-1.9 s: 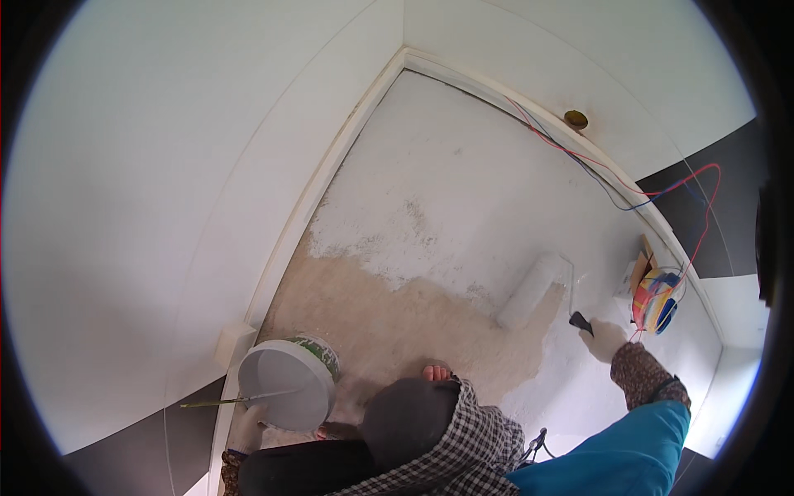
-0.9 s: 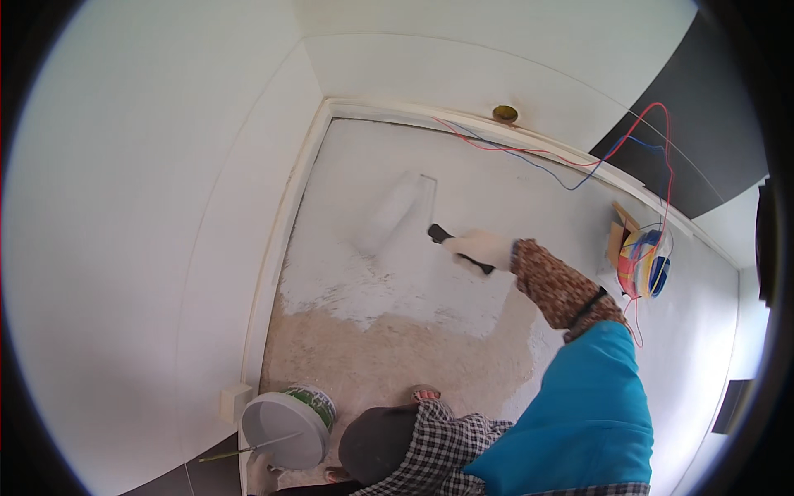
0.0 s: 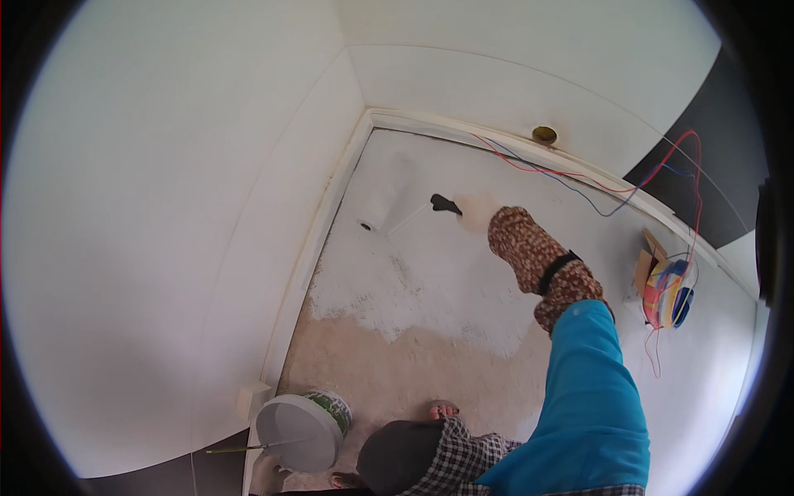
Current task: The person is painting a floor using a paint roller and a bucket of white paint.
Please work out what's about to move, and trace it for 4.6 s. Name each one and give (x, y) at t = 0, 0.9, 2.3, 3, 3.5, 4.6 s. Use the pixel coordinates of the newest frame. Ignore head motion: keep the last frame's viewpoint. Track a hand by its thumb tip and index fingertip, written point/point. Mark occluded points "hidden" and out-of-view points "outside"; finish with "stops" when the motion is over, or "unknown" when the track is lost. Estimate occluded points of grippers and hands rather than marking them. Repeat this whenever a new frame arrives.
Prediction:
paint roller with black handle: (387, 196) (501, 199) (565, 223) (581, 329) (591, 226) (578, 341)
left hand: (277, 457)/(281, 447) (273, 464)/(275, 458) (267, 458)/(273, 449) (269, 456)/(273, 442) (266, 453)/(265, 439) (270, 452)/(281, 440)
right hand: (459, 215)/(461, 208) (569, 228)/(567, 222) (585, 276)/(590, 275) (603, 382)/(610, 381) (598, 284)/(601, 286) (593, 420)/(593, 429)

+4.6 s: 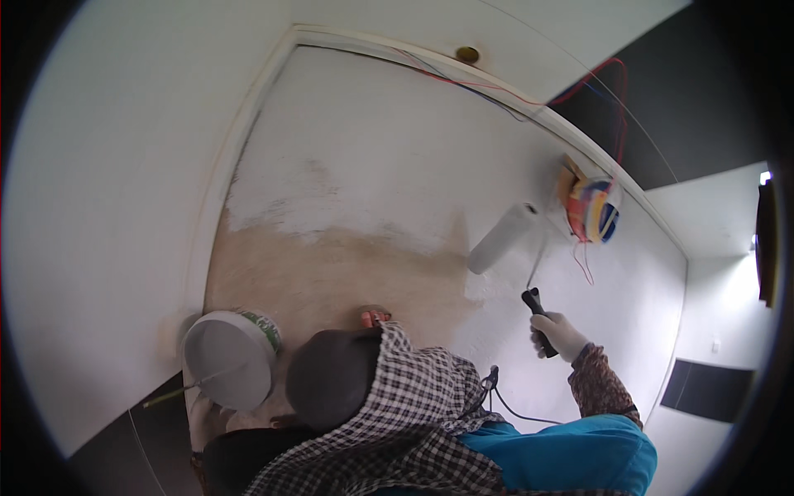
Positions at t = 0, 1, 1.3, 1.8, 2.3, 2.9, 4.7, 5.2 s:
paint roller with black handle: (505, 239) (500, 118) (496, 147) (490, 189) (497, 261) (291, 171) (370, 185) (388, 139)
right hand: (534, 319)/(536, 331) (491, 154)/(489, 168) (512, 187)/(511, 203) (521, 247)/(526, 259) (547, 295)/(559, 296) (355, 183)/(376, 175) (439, 203)/(458, 198) (426, 191)/(434, 201)

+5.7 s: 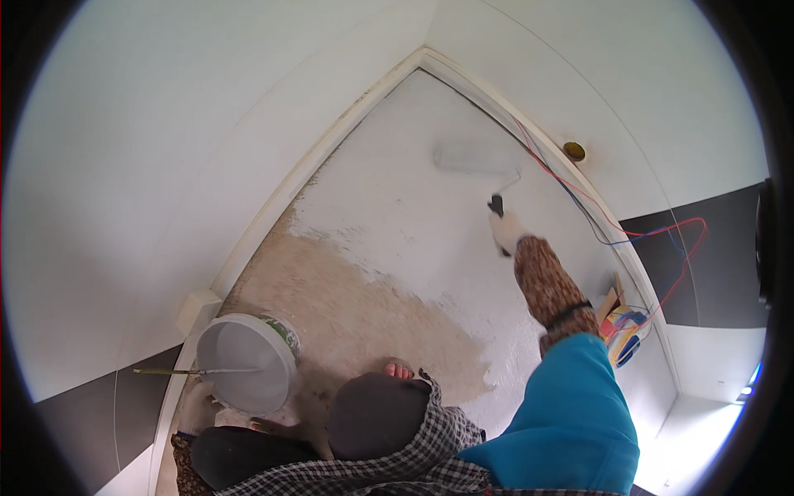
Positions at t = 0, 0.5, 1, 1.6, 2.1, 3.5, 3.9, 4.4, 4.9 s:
paint roller with black handle: (475, 157) (494, 270) (466, 115) (405, 217) (494, 359) (438, 459) (442, 467) (447, 452) (324, 392)
white paint bucket with green label: (248, 362) (248, 360) (248, 362) (254, 356) (267, 362) (250, 339) (249, 339) (254, 368) (262, 376)
thin yellow-handled brush: (193, 372) (191, 371) (189, 371) (190, 356) (222, 338) (186, 345) (177, 342) (196, 376) (205, 381)
left hand: (209, 385)/(219, 372) (209, 381)/(218, 359) (212, 379)/(219, 367) (211, 355)/(220, 355) (233, 350)/(237, 338) (213, 347)/(225, 333) (221, 349)/(230, 339) (227, 382)/(235, 366) (232, 388)/(244, 375)
right hand: (491, 216)/(495, 231) (510, 332)/(512, 343) (454, 151)/(450, 162) (415, 293)/(419, 297) (456, 369)/(455, 373) (403, 492)/(402, 489) (396, 492)/(392, 489) outside (361, 490)/(379, 481)

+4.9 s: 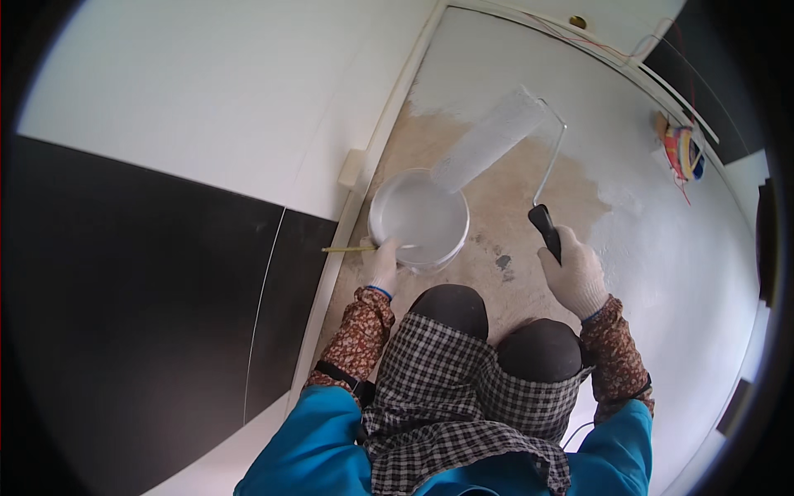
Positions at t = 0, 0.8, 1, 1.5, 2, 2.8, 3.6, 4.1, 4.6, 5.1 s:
paint roller with black handle: (490, 139) (464, 162) (476, 159) (582, 142) (586, 111) (582, 174) (515, 43) (526, 47) (555, 92) (534, 93)
white paint bucket with green label: (419, 221) (429, 212) (427, 213) (414, 225) (408, 228) (405, 234) (406, 236) (407, 235) (408, 234) (411, 224)
thin yellow-handled brush: (362, 249) (380, 236) (375, 235) (354, 257) (347, 250) (345, 249) (347, 252) (347, 252) (348, 250) (355, 240)
left hand: (394, 237)/(400, 236) (410, 232)/(410, 227) (405, 232)/(406, 227) (385, 247)/(386, 241) (381, 248)/(382, 246) (392, 254)/(385, 258) (396, 252)/(383, 255) (398, 253)/(385, 253) (399, 253)/(387, 254) (406, 240)/(393, 242)
right hand: (547, 252)/(558, 240) (535, 258)/(544, 238) (542, 252)/(551, 247) (588, 203)/(587, 210) (579, 137)/(578, 144) (605, 225)/(609, 230) (539, 70)/(547, 76) (552, 74)/(559, 79) (598, 127)/(602, 128) (580, 113)/(587, 115)

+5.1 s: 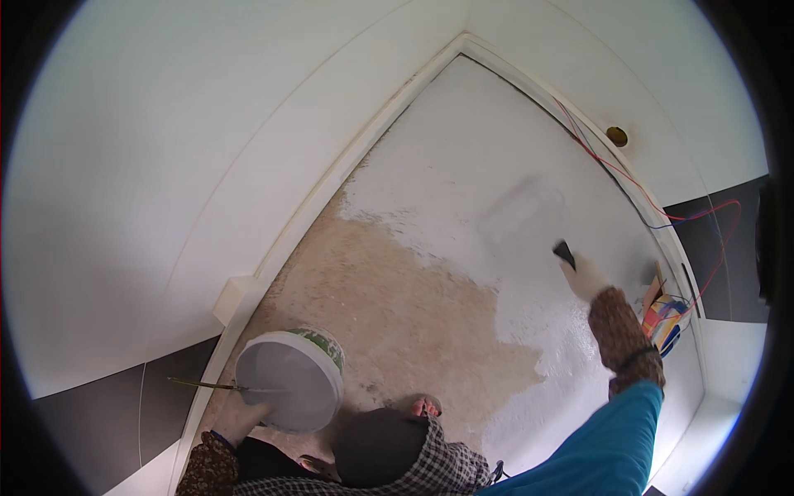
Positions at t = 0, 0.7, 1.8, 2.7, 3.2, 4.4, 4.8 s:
paint roller with black handle: (519, 213) (500, 173) (503, 233) (476, 147) (483, 164) (513, 278) (624, 359)
white paint bucket with green label: (289, 379) (291, 381) (291, 381) (291, 381) (291, 381) (296, 377) (307, 365)
thin yellow-handled brush: (223, 387) (224, 387) (225, 384) (226, 384) (225, 383) (231, 373) (246, 351)
left hand: (273, 407)/(267, 390) (273, 406)/(267, 386) (273, 409)/(271, 394) (274, 408)/(271, 391) (275, 407)/(271, 389) (279, 406)/(279, 385) (292, 394)/(277, 362)
right hand: (565, 264)/(572, 264) (558, 210)/(569, 207) (563, 276)/(575, 271) (517, 196)/(528, 198) (524, 212)/(534, 213) (556, 334)/(568, 330) (602, 436)/(610, 440)

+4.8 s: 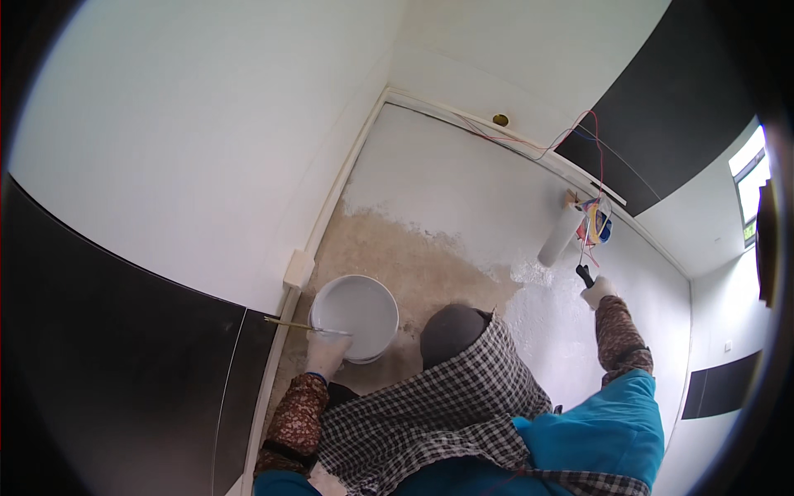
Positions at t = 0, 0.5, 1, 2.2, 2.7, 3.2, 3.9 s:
paint roller with black handle: (562, 234) (518, 230) (426, 143) (395, 123) (408, 126) (408, 127) (504, 167)
white paint bucket with green label: (354, 319) (350, 321) (345, 331) stops
thin yellow-handled brush: (301, 326) (294, 333) (293, 344) (295, 351) (294, 350) stops
left hand: (350, 344)/(326, 334) (343, 336)/(336, 334) (337, 340)/(327, 344) (336, 345)/(325, 347) (338, 346)/(327, 347) (341, 342)/(330, 345) (332, 345)/(319, 347)
right hand: (586, 290)/(595, 291) (557, 258)/(563, 254) (479, 145)/(477, 146) (442, 118)/(441, 120) (453, 116)/(452, 117) (457, 122)/(456, 123) (547, 158)/(549, 159)

